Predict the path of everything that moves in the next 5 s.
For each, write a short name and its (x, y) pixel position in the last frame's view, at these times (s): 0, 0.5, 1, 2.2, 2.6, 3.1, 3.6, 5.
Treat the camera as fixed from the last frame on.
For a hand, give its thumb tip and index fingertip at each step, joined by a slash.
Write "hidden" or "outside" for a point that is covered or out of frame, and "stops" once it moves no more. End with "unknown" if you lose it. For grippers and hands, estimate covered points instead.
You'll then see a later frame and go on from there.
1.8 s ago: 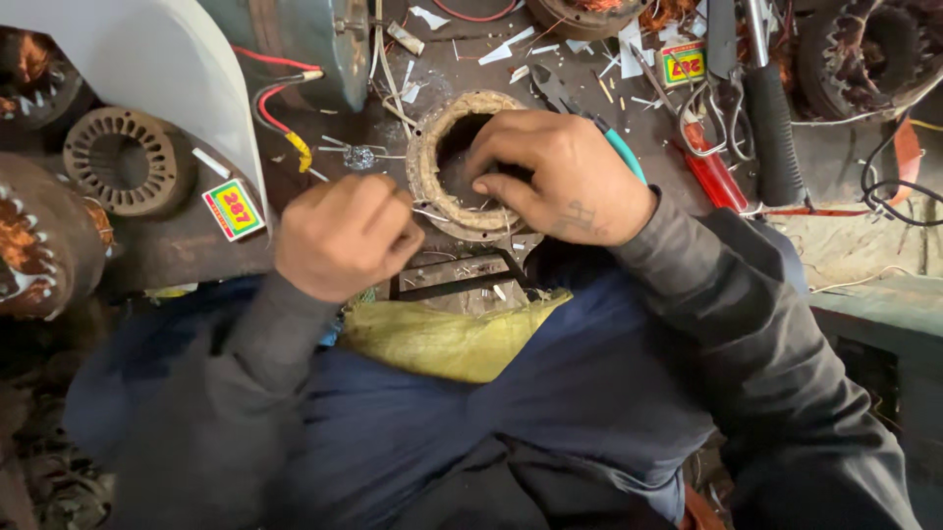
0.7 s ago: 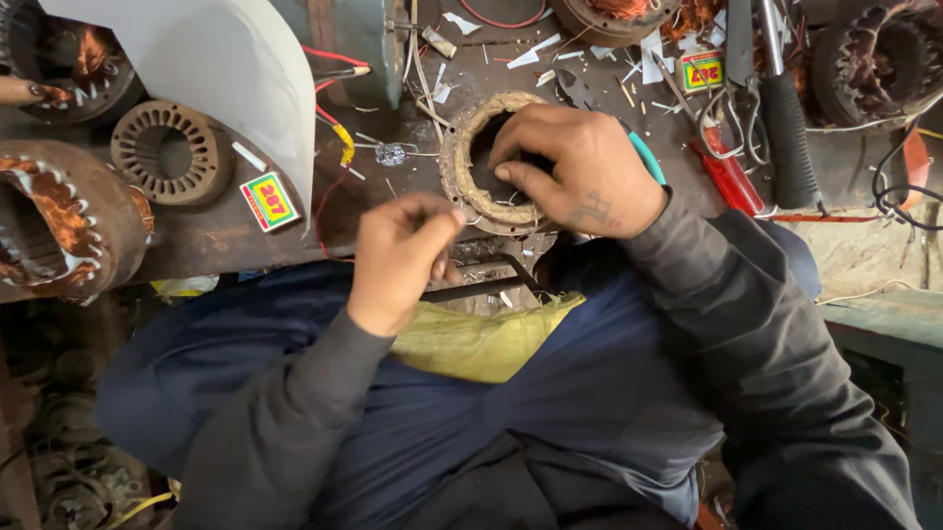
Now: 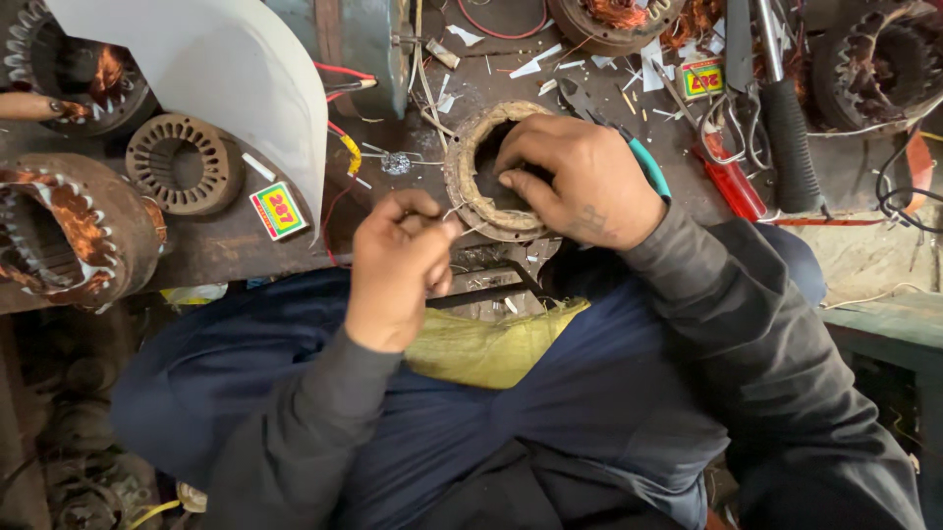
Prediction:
white lacing thread: (466, 230) (400, 219) (317, 253) (443, 210) (331, 241) (336, 242) (477, 203) (470, 223)
left hand: (444, 232)/(432, 220) (22, 320)/outside (452, 215)/(444, 197) (421, 206)/(413, 186) (449, 210)/(441, 191) (467, 216)/(458, 213) (461, 218)/(454, 210) (462, 237)/(451, 196)
right hand: (509, 181)/(508, 165) (478, 203)/(494, 179) (494, 233)/(489, 186) (486, 221)/(492, 214) (500, 189)/(494, 170) (504, 165)/(492, 145) (509, 170)/(488, 148) (496, 232)/(481, 171)

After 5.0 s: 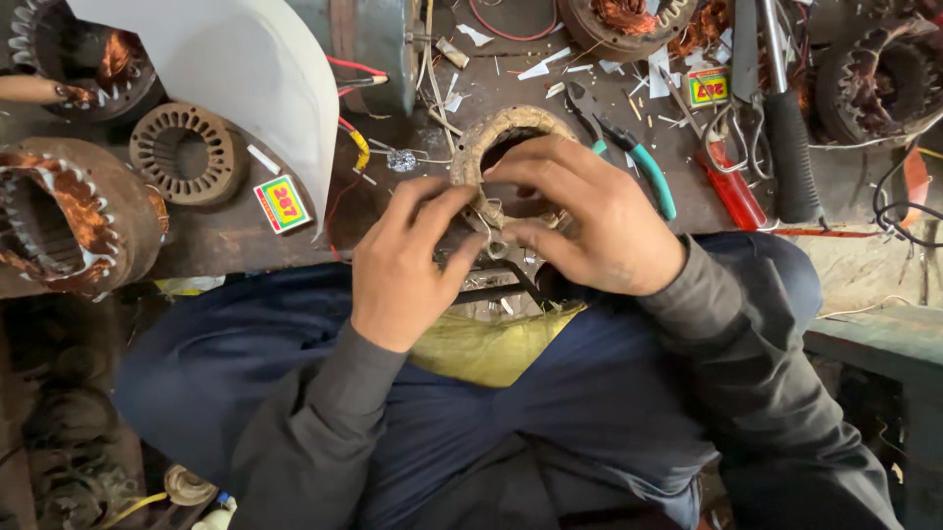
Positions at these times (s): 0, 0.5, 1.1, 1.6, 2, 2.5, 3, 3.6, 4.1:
white lacing thread: (485, 221) (513, 335) (546, 145) (550, 137) (550, 137) (550, 137) (550, 137) (501, 150) (497, 142)
left hand: (476, 234)/(468, 194) (438, 418)/(434, 397) (474, 210)/(464, 194) (420, 202)/(414, 194) (469, 207)/(461, 197) (477, 241)/(470, 235) (488, 227)/(477, 220) (497, 256)/(508, 224) (500, 251)/(511, 218)
right hand: (512, 231)/(500, 169) (500, 251)/(489, 225) (652, 113)/(694, 35) (506, 251)/(503, 167) (510, 259)/(487, 161) (574, 200)/(507, 135) (520, 245)/(528, 227) (561, 254)/(573, 253) (561, 257)/(572, 251)

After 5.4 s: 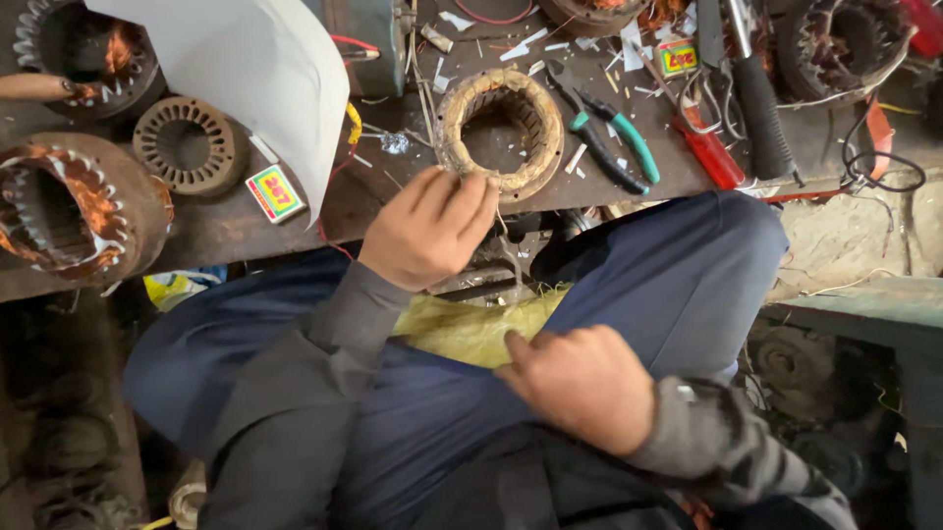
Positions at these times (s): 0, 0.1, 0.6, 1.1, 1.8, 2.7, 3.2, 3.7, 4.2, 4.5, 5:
white lacing thread: (514, 265) (534, 255) (501, 211) (505, 220) hidden (486, 190) (486, 220) (506, 221) (525, 221) (530, 189) (538, 136)
left hand: (474, 208)/(487, 179) (476, 208)/(485, 181) (473, 220)/(486, 194) (478, 204)/(482, 187) (456, 210)/(470, 180) (451, 188)/(452, 166) (492, 197)/(479, 188) (498, 199)/(487, 190) (511, 215)/(516, 208) (465, 184)/(449, 165) (460, 210)/(461, 187)
right hand: (501, 374)/(526, 355) (530, 350)/(551, 321) (533, 169)/(524, 139) (549, 153)/(543, 132) (510, 194)/(505, 171) (521, 148)/(524, 130) (540, 128)/(538, 108) (532, 146)/(537, 114) (494, 256)/(490, 238) (581, 321)/(548, 287) (646, 36)/outside

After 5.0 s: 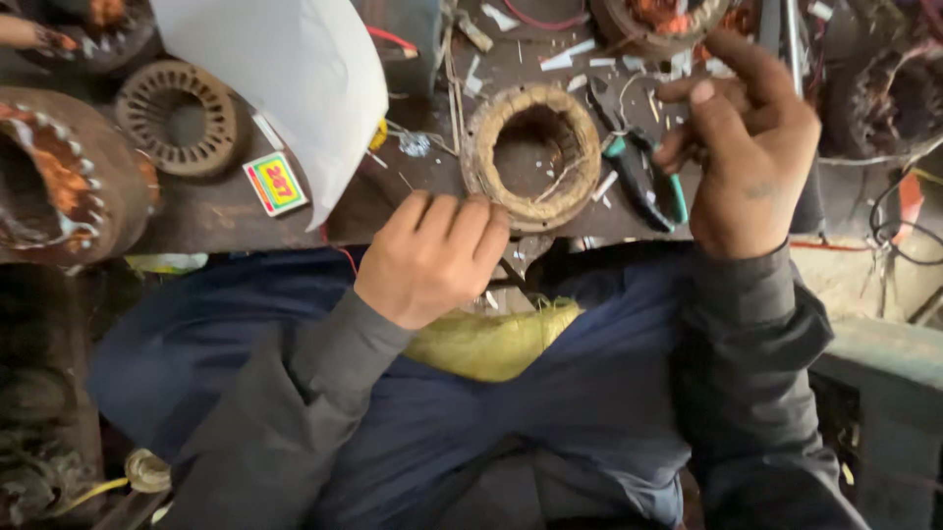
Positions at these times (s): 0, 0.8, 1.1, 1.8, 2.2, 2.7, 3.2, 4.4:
beige wrapped motor stator: (530, 156) (538, 160) (538, 160) (538, 160) (538, 160) (538, 160) (538, 160) (514, 141)
white lacing thread: (575, 159) (585, 159) (583, 168) (581, 170) (578, 173) (576, 177) (620, 133) hidden
left hand: (478, 226)/(483, 202) (470, 218)/(467, 216) (459, 229)/(475, 207) (467, 223)/(470, 206) (476, 238)/(484, 222) (499, 240)/(494, 225) (487, 259)/(474, 239) (481, 209)/(473, 192)
right hand: (719, 73)/(723, 21) (662, 103)/(678, 55) (670, 106)/(678, 64) (635, 115)/(643, 74) (613, 126)/(619, 86) (609, 126)/(613, 89) (515, 256)/(503, 207) (535, 189)/(536, 162)

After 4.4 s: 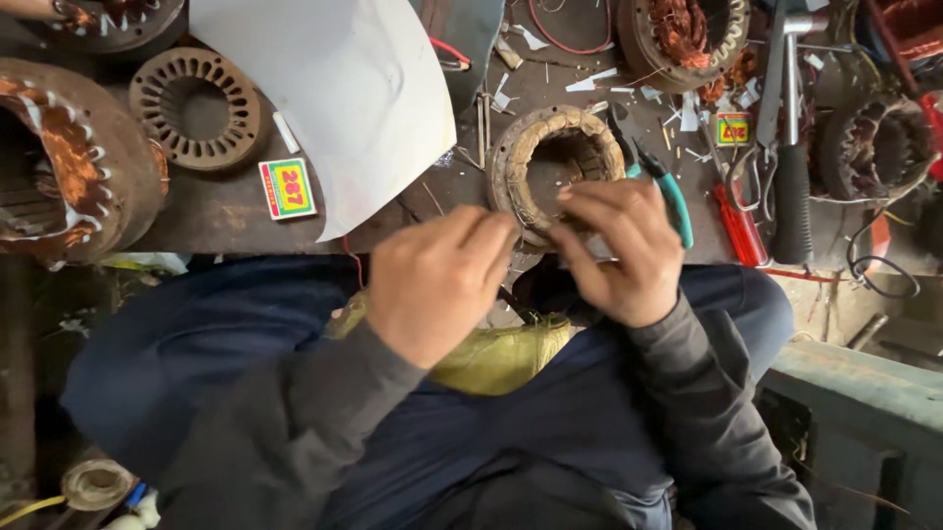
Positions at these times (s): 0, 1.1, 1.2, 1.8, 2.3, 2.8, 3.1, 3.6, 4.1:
beige wrapped motor stator: (557, 174) (575, 174) (578, 172) (575, 185) (583, 179) (573, 176) stops
white lacing thread: hidden hidden hidden (544, 412) (604, 169) (606, 173) (591, 180) (635, 133) (635, 133)
left hand: (513, 237)/(508, 220) (554, 253)/(548, 208) (554, 239)/(553, 215) outside (534, 243)/(524, 222) (518, 230)/(509, 222) (491, 208)/(486, 207) (512, 241)/(505, 224) (519, 229)/(506, 213)
right hand: (564, 221)/(573, 196) (596, 214)/(598, 180) (605, 212)/(607, 177) (541, 295)/(538, 270) (839, 175)/(896, 138) (702, 201)/(734, 159) (634, 217)/(658, 176) (535, 249)/(556, 206) (543, 248)/(556, 208)

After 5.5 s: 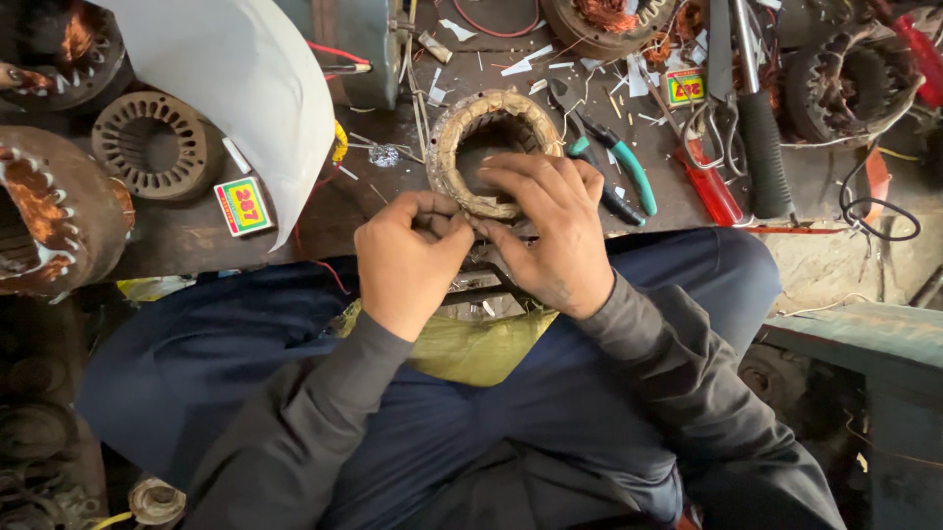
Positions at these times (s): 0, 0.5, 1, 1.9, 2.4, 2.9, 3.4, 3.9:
beige wrapped motor stator: (495, 159) (501, 147) (582, 131) (550, 140) (550, 140) (550, 140) (552, 146) (540, 136)
white lacing thread: (572, 106) (572, 106) (572, 106) (572, 106) (562, 135) (465, 388) (517, 203) (529, 225)
left hand: (462, 217)/(449, 211) (411, 210)/(401, 207) (498, 198)/(475, 180) (505, 233)/(494, 236) (510, 222)/(498, 226) (531, 245)/(506, 234) (515, 215)/(506, 188) (512, 228)/(521, 199)
right hand: (486, 229)/(486, 173) (478, 229)/(485, 170) (547, 239)/(564, 156) (538, 233)/(554, 196) (529, 217)/(544, 207) (483, 465)/(451, 431) (539, 230)/(529, 182) (561, 211)/(576, 186)

